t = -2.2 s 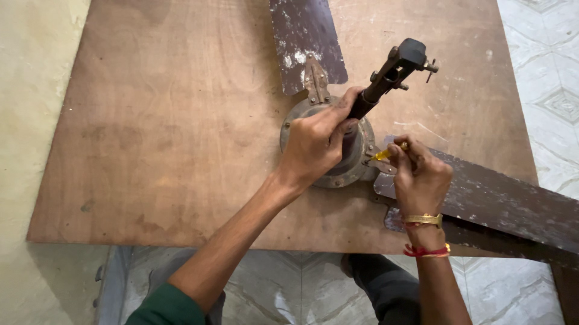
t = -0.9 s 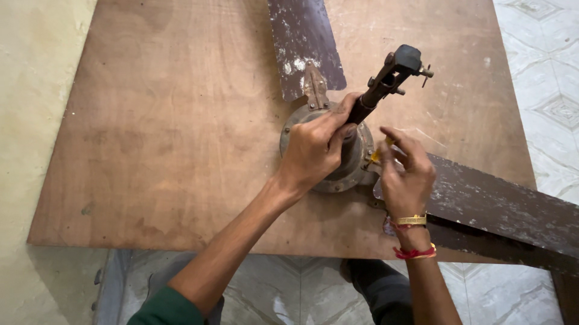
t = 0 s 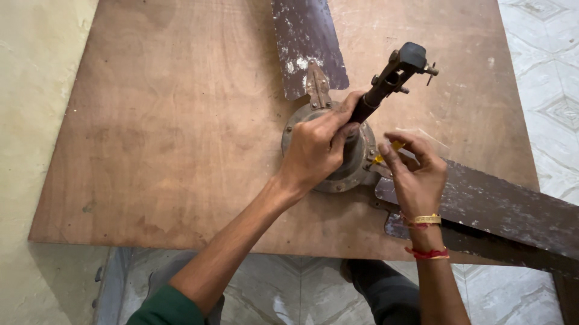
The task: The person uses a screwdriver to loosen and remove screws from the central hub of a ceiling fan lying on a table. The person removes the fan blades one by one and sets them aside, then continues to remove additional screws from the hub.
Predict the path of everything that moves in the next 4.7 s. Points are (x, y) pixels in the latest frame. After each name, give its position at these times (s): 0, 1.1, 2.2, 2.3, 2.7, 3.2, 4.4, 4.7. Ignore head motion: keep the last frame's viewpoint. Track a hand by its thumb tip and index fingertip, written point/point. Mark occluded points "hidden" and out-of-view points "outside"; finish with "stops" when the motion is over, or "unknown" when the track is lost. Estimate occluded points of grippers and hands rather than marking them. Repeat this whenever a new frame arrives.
yellow screwdriver: (384, 154) (390, 146) (388, 146) (388, 146) (387, 146) (388, 146) (390, 142) (384, 142)
right hand: (383, 146)/(389, 133) (398, 136)/(410, 135) (391, 132)/(407, 139) (391, 132)/(408, 139) (391, 132)/(407, 140) (395, 133)/(407, 132) (400, 130)/(405, 122) (383, 132)/(397, 117)

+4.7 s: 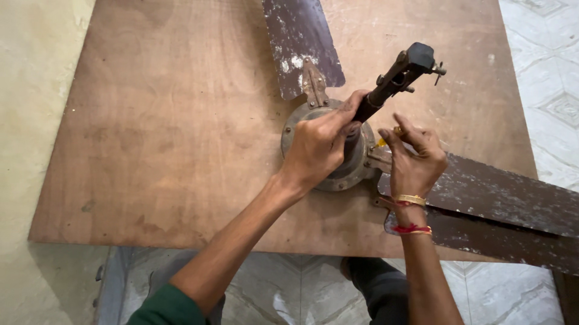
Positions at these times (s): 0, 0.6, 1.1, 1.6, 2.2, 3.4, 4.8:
yellow screwdriver: (385, 140) (392, 137) (392, 133) (391, 140) (390, 136) (389, 140) (392, 160)
right hand: (384, 130)/(398, 115) (388, 131)/(404, 111) (382, 131)/(394, 118) (398, 132)/(409, 109) (399, 129)/(404, 108) (393, 130)/(399, 117) (374, 159)/(383, 153)

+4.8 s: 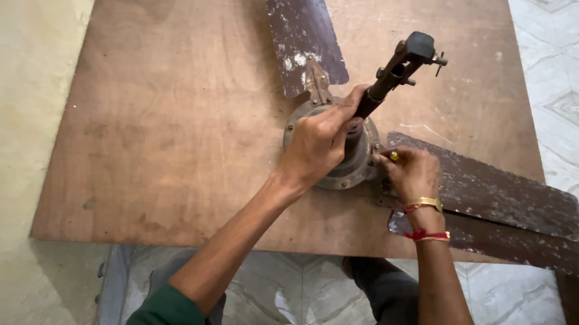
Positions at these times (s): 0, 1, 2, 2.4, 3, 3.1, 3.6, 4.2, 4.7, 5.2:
yellow screwdriver: (394, 157) (384, 163) (386, 161) (385, 160) (387, 159) (388, 159) (386, 159) (390, 156) (385, 156) (383, 157)

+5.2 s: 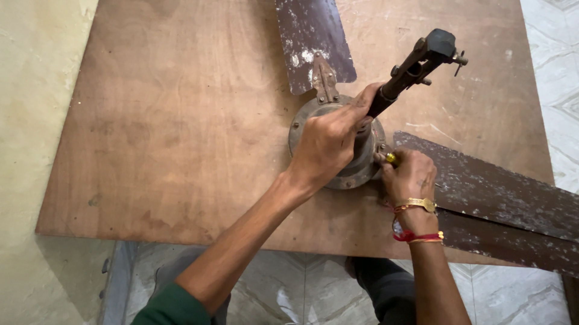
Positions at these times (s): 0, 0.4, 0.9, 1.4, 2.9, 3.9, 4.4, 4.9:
yellow screwdriver: (390, 158) (394, 157) (384, 168) (370, 199) (397, 148) (413, 147) (392, 147) (390, 147)
small dark screw: (375, 161) (375, 162) (365, 180) (353, 211) (335, 207) stops
left hand: (352, 119)/(372, 84) (352, 119)/(372, 84) (354, 115)/(373, 84) (354, 117)/(374, 82) (360, 116)/(381, 91) (360, 119)/(382, 87) stops
right hand: (378, 157)/(391, 159) (377, 158)/(389, 150) (370, 179)/(375, 169) (358, 214)/(371, 212) (386, 145)/(388, 137) (399, 143)/(402, 138) (387, 149)/(389, 141) (391, 152)/(385, 139)

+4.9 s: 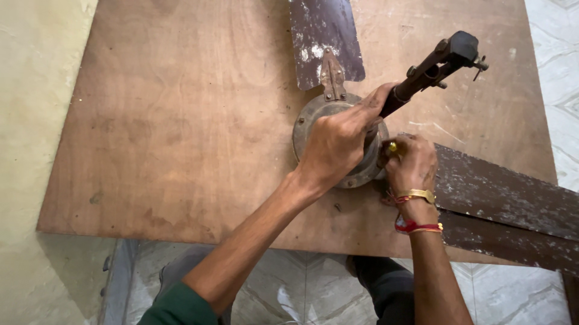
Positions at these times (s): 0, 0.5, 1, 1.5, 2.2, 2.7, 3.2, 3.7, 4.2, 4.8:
yellow screwdriver: (394, 147) (398, 147) (401, 146) (393, 147) (395, 164) (395, 180) (409, 180) (424, 180) (358, 197) (359, 198)
brown fan blade: (488, 190) (488, 190) (488, 190) (488, 190) (488, 190) (488, 190) (490, 192) (497, 194) (506, 194) (506, 194)
small dark screw: (385, 149) (385, 150) (387, 149) (384, 151) (375, 173) (343, 206) (343, 206) (343, 206) (343, 205) hidden
right hand: (394, 152)/(389, 138) (394, 152)/(394, 140) (395, 148)/(395, 136) (395, 152)/(392, 142) (377, 173)/(380, 169) (376, 184)/(394, 193) (401, 198)/(403, 152) (415, 193)/(415, 177) (355, 201)/(354, 196) (357, 208)/(365, 201)

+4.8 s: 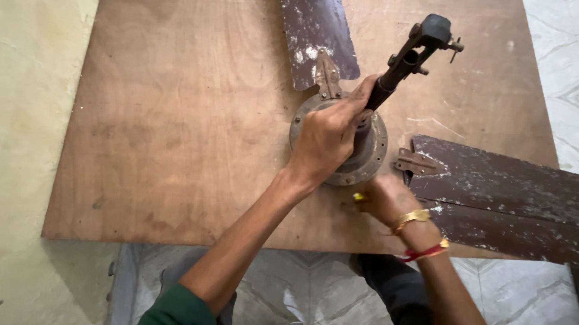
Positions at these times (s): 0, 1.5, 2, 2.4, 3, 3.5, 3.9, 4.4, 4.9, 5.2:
yellow screwdriver: (358, 196) (391, 154) (387, 152) (389, 157) (393, 158) (397, 160) (398, 163) (398, 162) (342, 199) (335, 205)
right hand: (357, 206)/(364, 199) (387, 154)/(386, 149) (378, 154)/(387, 153) (371, 157)/(391, 163) (378, 159)/(392, 156) (378, 159)/(391, 153) (378, 163)/(391, 158) (382, 161)/(383, 155) (343, 199)/(338, 195) (340, 203)/(345, 207)

